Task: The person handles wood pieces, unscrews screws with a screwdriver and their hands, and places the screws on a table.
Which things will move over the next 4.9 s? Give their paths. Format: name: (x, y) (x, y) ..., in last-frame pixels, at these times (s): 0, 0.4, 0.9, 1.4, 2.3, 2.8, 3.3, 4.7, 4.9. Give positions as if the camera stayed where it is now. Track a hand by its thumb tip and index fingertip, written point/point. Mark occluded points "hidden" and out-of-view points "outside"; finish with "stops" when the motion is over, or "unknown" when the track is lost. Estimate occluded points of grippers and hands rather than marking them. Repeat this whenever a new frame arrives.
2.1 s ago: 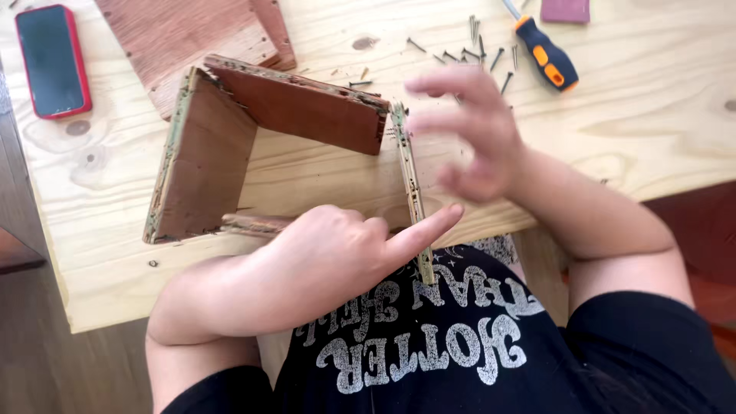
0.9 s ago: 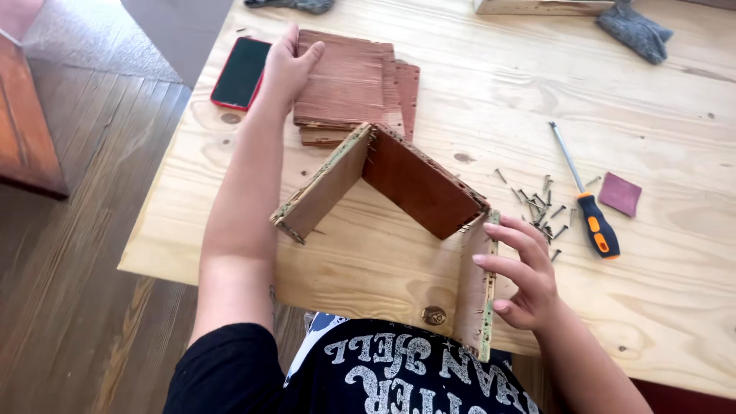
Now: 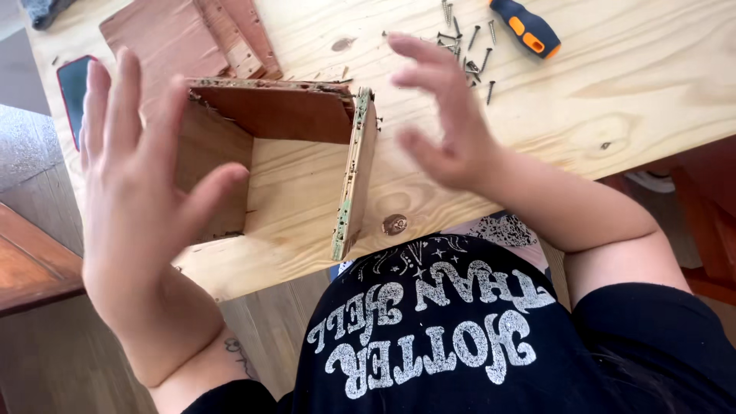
pale plywood panel: (355, 173) (357, 164) (364, 144) (365, 132) (356, 166) (363, 169) stops
small metal screw: (379, 122) (380, 123) (381, 124) (378, 122) (380, 105) (381, 93) (418, 85) hidden hidden
left hand: (242, 163)/(181, 83) (394, 172)/(369, 128) (345, 151)/(353, 85) (344, 152)/(350, 82) (373, 158)/(358, 73) (388, 150)/(354, 79) (374, 148)/(366, 84) (375, 149)/(376, 81) (374, 148)/(376, 84)
right hand: (401, 126)/(394, 81) (372, 133)/(373, 114) (386, 129)/(400, 127) (386, 122)/(406, 126) (376, 98)/(379, 105) (384, 100)/(381, 90) (427, 86)/(423, 80) (390, 131)/(389, 120) (392, 127)/(392, 122)

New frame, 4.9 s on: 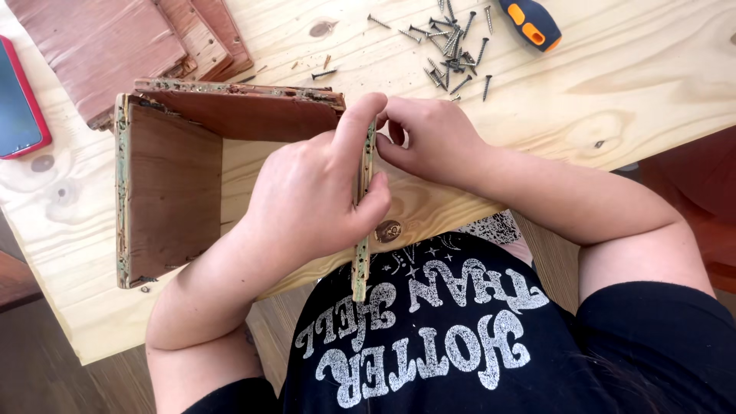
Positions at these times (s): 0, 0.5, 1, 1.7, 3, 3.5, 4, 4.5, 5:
left hand: (374, 178)/(377, 104) (370, 178)/(363, 100) (395, 188)/(378, 96) (420, 207)/(371, 102) (423, 209)/(372, 106) (421, 207)/(370, 105) (420, 205)/(371, 106) stops
right hand: (386, 136)/(386, 131) (390, 132)/(397, 136) (386, 135)/(385, 130) (393, 138)/(403, 137) (389, 140)/(400, 135) (389, 138)/(391, 133) stops

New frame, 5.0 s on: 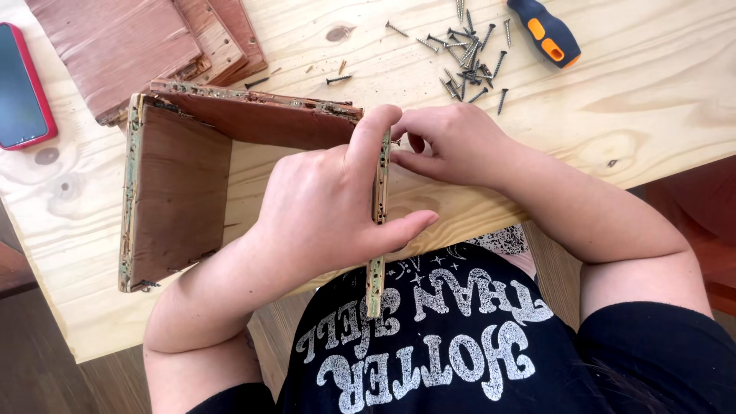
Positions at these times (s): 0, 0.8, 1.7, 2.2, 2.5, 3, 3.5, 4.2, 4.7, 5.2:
pale plywood panel: (379, 216) (377, 221) (235, 243) outside outside (148, 55) stops
L-shaped pair of joined plywood panels: (192, 118) (192, 118) (192, 118) (192, 118) (192, 118) (225, 124) (330, 156) (331, 194) (339, 198) (352, 201)
black and orange screwdriver: (538, 25) (538, 25) (538, 25) (538, 25) (538, 25) (538, 25) (538, 25) (680, 37) (557, 164) (578, 175)
brass-colored screw: (396, 143) (399, 145) (437, 129) (459, 119) stops
left hand: (430, 216)/(388, 116) (420, 212)/(391, 122) (211, 194)/(90, 68) outside outside (185, 124)/(193, 106) (310, 164)/(309, 100) (284, 244)/(345, 190) (361, 222)/(340, 161) (364, 235)/(358, 174)
right hand: (396, 154)/(399, 143) (410, 147)/(415, 148) (502, 83)/(513, 46) (542, 99)/(550, 86) (551, 97)/(554, 86) (534, 111)/(540, 92) (573, 59)/(617, 2) (735, 72)/(697, 27) (637, 143)/(587, 144) (662, 156)/(606, 153)

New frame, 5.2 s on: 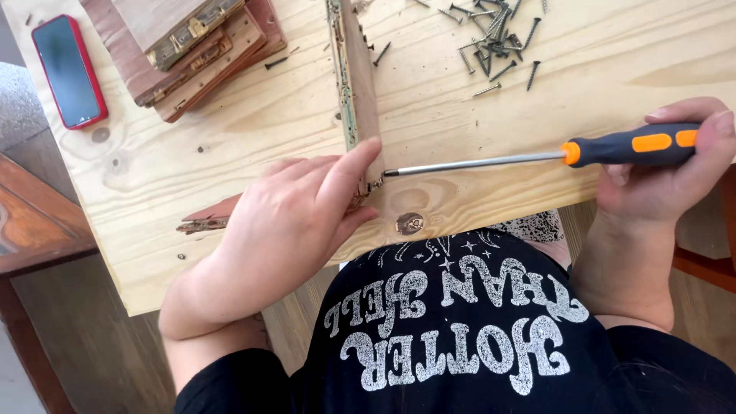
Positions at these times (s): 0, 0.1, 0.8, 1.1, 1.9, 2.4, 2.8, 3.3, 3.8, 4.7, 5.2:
L-shaped pair of joined plywood panels: (368, 178) (368, 182) (372, 184) (376, 184) (372, 171) (374, 171) (375, 174) (383, 176) (392, 145) stops
black and orange screwdriver: (621, 147) (622, 155) (622, 173) (614, 198) (548, 126) (619, 103) (624, 89) (662, 58) outside outside outside
dark screw: (382, 54) (382, 54) (382, 54) (382, 54) (382, 54) (424, 19) (439, 1) hidden hidden hidden hidden
dark screw: (276, 62) (276, 62) (276, 62) (276, 62) (276, 62) (276, 62) (276, 62) (276, 62) (276, 62) (281, 59) (364, 27)
left hand: (376, 211)/(369, 147) (378, 208)/(371, 138) (374, 204)/(371, 139) (373, 199)/(372, 139) (374, 203)/(369, 136) (375, 206)/(369, 138) (373, 207)/(368, 143) (378, 208)/(369, 142) (352, 187)/(378, 139) (368, 186)/(375, 141) (348, 183)/(371, 143)
right hand: (729, 121)/(658, 122) (718, 131)/(663, 130) (712, 161)/(663, 145) (684, 188)/(664, 176) (608, 125)/(589, 114) (698, 129)/(677, 104) (701, 111)/(694, 85) outside outside outside outside

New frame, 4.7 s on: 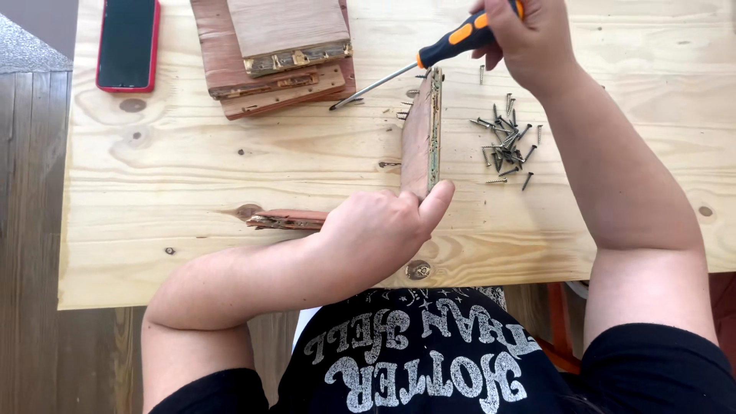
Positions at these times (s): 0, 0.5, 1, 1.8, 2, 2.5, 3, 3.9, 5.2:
L-shaped pair of joined plywood panels: (419, 193) (416, 193) (418, 198) (429, 211) (434, 210) (437, 207) (434, 207) (427, 208) (423, 197)
black and orange screwdriver: (454, 43) (575, 55) (667, 110) (570, 247) (565, 244) (568, 228) (566, 227) (567, 217) (566, 223)
dark screw: (347, 103) (421, 105) (494, 107) hidden hidden hidden hidden hidden hidden
left hand: (417, 219)/(438, 185) (400, 212)/(436, 184) (400, 214)/(434, 185) (416, 211)/(443, 177) (423, 220)/(443, 175) (427, 220)/(444, 176) (423, 222)/(440, 179) (418, 211)/(437, 184) (397, 213)/(435, 183)
right hand: outside/(477, 14) (632, 12)/(613, 35) outside/(717, 94) (630, 243)/(600, 242) (624, 239)/(593, 240) (623, 212)/(594, 218) (616, 218)/(602, 204) (626, 230)/(595, 196) (627, 214)/(588, 208)

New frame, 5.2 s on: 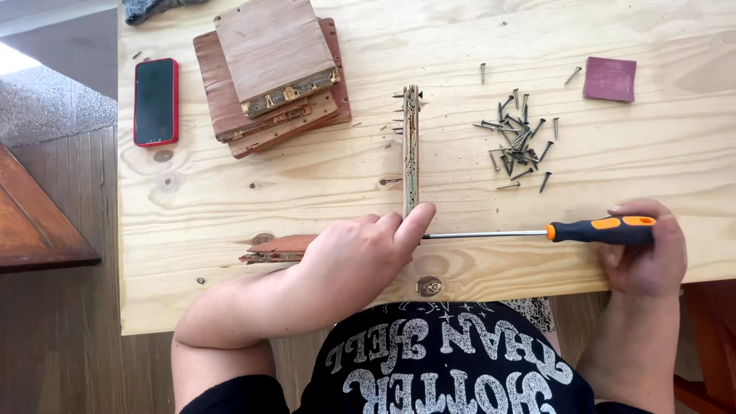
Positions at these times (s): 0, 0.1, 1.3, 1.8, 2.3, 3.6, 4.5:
black and orange screwdriver: (592, 231) (598, 225) (600, 220) (598, 219) (601, 220) (585, 235) (568, 242)
left hand: (386, 242)/(420, 210) (389, 242)/(421, 209) (403, 242)/(420, 209) (402, 247)/(419, 209) (391, 240)/(420, 209) (408, 237)/(425, 204) (408, 236)/(426, 201)
right hand: (667, 217)/(618, 213) (659, 243)/(637, 197) (703, 231)/(617, 203) (696, 226)/(621, 196) (704, 236)/(634, 200) (656, 223)/(622, 222) (629, 223)/(597, 225)

